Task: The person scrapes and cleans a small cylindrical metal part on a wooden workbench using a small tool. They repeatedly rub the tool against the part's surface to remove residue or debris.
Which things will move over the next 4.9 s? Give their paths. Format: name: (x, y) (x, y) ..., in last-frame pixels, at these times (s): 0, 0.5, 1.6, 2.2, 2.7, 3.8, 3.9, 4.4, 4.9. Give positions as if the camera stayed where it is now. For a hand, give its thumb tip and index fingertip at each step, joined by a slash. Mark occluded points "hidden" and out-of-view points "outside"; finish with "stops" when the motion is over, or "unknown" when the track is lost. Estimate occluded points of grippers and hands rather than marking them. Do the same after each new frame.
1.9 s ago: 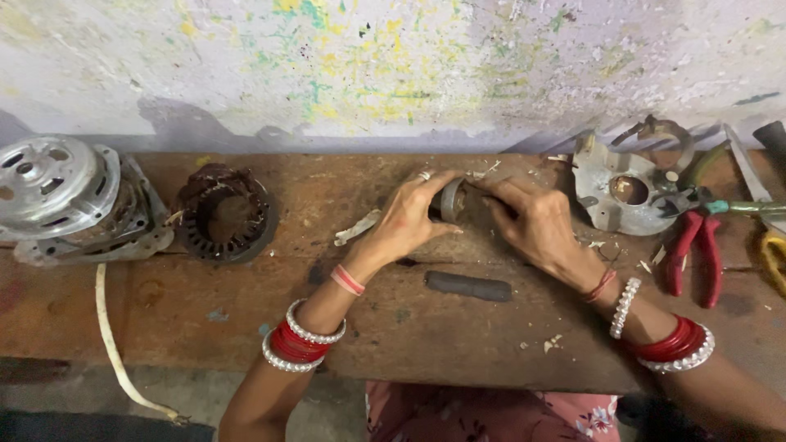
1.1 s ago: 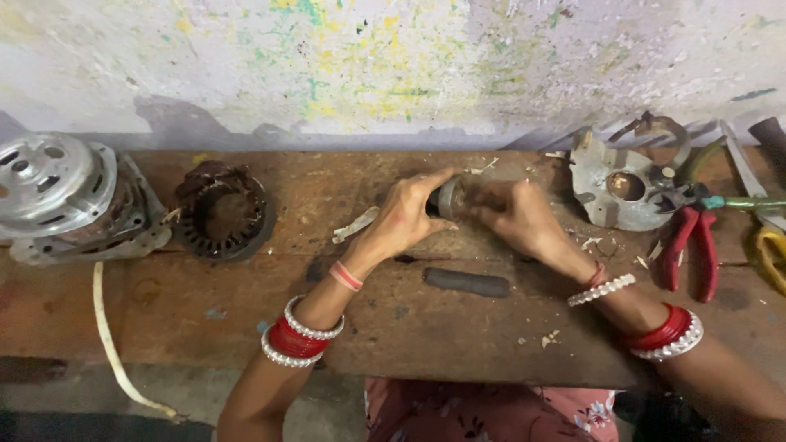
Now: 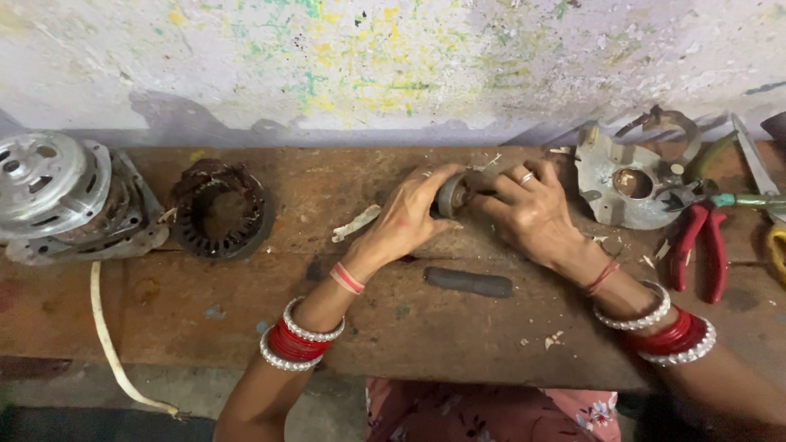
right hand: (489, 211)/(477, 199) (484, 217)/(469, 208) (477, 215)/(468, 202) (499, 207)/(482, 196) (474, 218)/(465, 205) (508, 206)/(479, 200) (502, 207)/(488, 196) (489, 209)/(478, 199) (501, 207)/(484, 194)

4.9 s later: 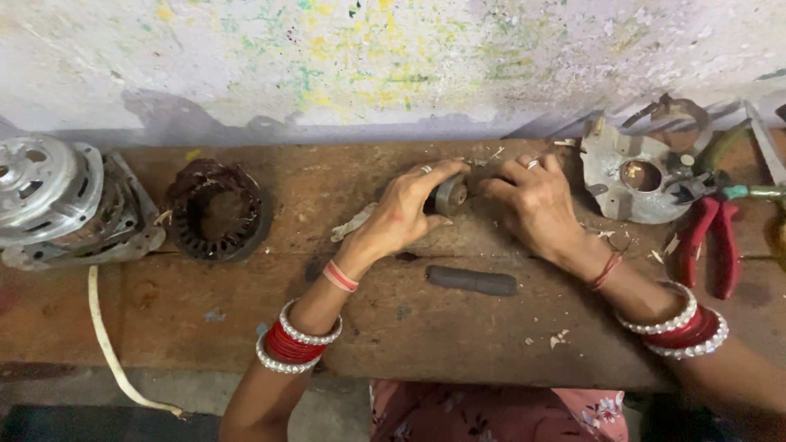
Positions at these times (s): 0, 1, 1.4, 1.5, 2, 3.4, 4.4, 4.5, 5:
reddish-brown folded sandpaper strip: hidden hidden (482, 184) (481, 180) (481, 197) (488, 245) (508, 248) (528, 232) (508, 242)
left hand: (449, 223)/(464, 165) (456, 225)/(462, 166) (460, 226)/(454, 161) (462, 226)/(456, 163) (457, 226)/(453, 171) (459, 231)/(457, 166) (471, 234)/(462, 165) (472, 235)/(464, 170) (474, 228)/(462, 173)
right hand: (502, 206)/(484, 192) (489, 208)/(483, 197) (500, 191)/(500, 181) (495, 188)/(496, 173) (482, 192)/(478, 184) (473, 200)/(475, 203) (494, 216)/(491, 214) (512, 186)/(512, 189) (484, 200)/(484, 197)

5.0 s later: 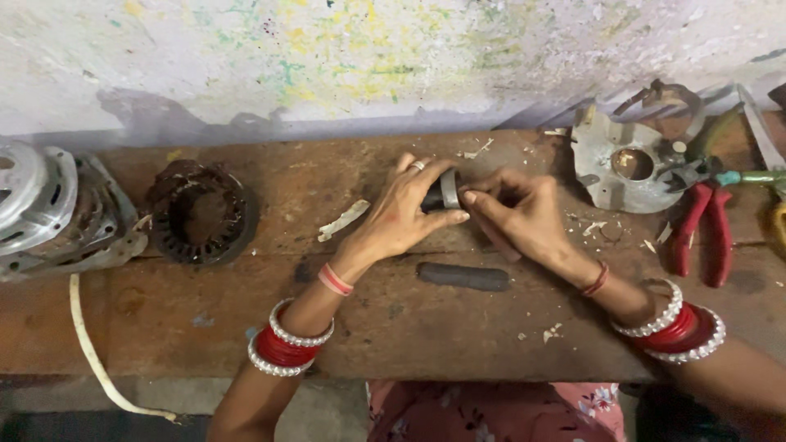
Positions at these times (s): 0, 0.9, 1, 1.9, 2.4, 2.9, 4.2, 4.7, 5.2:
right hand: (471, 193)/(471, 190) (469, 192)/(471, 194) (470, 202)/(473, 200) (475, 201)/(474, 196) (470, 188)/(468, 187) (471, 196)/(470, 191) (470, 196)/(466, 190) (470, 197)/(471, 192) (469, 186)/(466, 175)

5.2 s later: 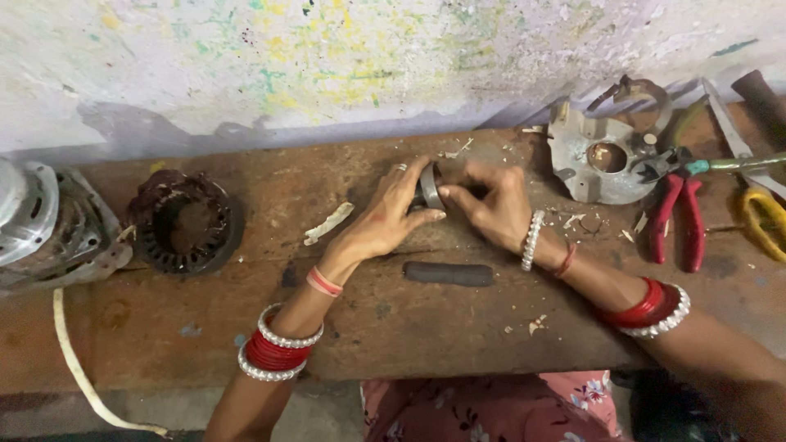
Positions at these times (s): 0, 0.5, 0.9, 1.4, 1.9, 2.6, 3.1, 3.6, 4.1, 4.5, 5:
small cylindrical metal rotor: (429, 188) (431, 189) (429, 189) (429, 190) (427, 189) (431, 186) (416, 182) (427, 188) (441, 200) (439, 198) (434, 196)
reddish-brown folded sandpaper strip: hidden hidden hidden hidden hidden (493, 197) (475, 196) (472, 204) (476, 208) (481, 206) (487, 213)
left hand: (443, 218)/(429, 157) (442, 217)/(428, 156) (442, 219)/(430, 157) (438, 218)/(428, 157) (440, 218)/(429, 156) (444, 225)/(422, 156) (427, 212)/(419, 152) (449, 221)/(421, 153) (459, 227)/(436, 175) (457, 230)/(434, 168) (451, 229)/(430, 167)
right hand: (450, 186)/(447, 176) (448, 184)/(453, 183) (451, 189)/(449, 179) (448, 184)/(447, 178) (446, 185)/(449, 183) (478, 164)/(475, 158) (465, 184)/(463, 173) (462, 186)/(459, 178) (461, 180)/(459, 172) (465, 177)/(464, 168) (468, 178)/(471, 185)

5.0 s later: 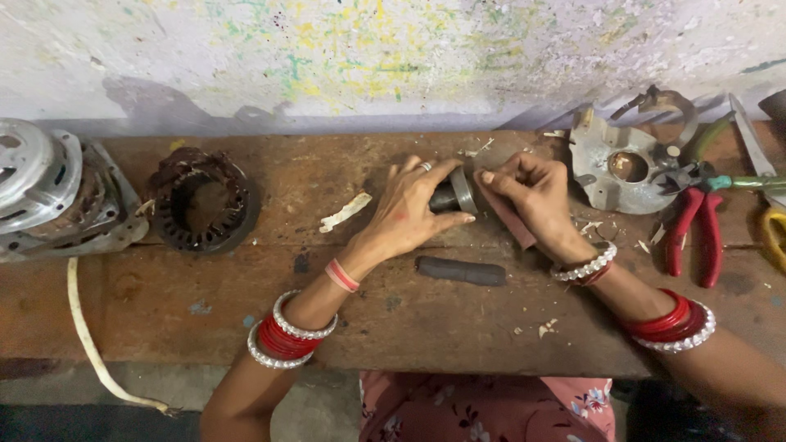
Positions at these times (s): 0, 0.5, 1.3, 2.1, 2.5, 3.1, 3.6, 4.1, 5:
reddish-brown folded sandpaper strip: (507, 214) (505, 212) (496, 217) (554, 152) (482, 190) (477, 186) (475, 183) (483, 174) (508, 155)
left hand: (469, 227)/(453, 163) (464, 219)/(454, 157) (468, 215)/(458, 153) (471, 215)/(458, 149) (468, 208)/(456, 151) (461, 211)/(447, 149) stops
right hand: (491, 177)/(493, 184) (486, 180)/(489, 186) (475, 177)/(481, 183) (569, 119)/(594, 92) (481, 183)/(483, 174) (481, 186)/(482, 172) (479, 184)/(478, 171) (485, 176)/(489, 164) (509, 154)/(531, 117)

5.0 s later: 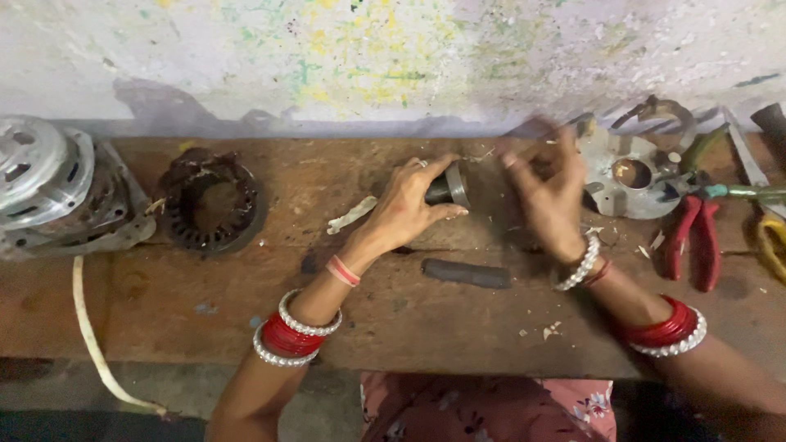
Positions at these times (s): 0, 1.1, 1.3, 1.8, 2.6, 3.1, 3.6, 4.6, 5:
reddish-brown folded sandpaper strip: (510, 160) (503, 220) (494, 225) stops
right hand: (510, 159)/(532, 123) (489, 181)/(490, 185) (476, 186)/(480, 196) (471, 181)/(481, 195) (473, 179)/(477, 186) stops

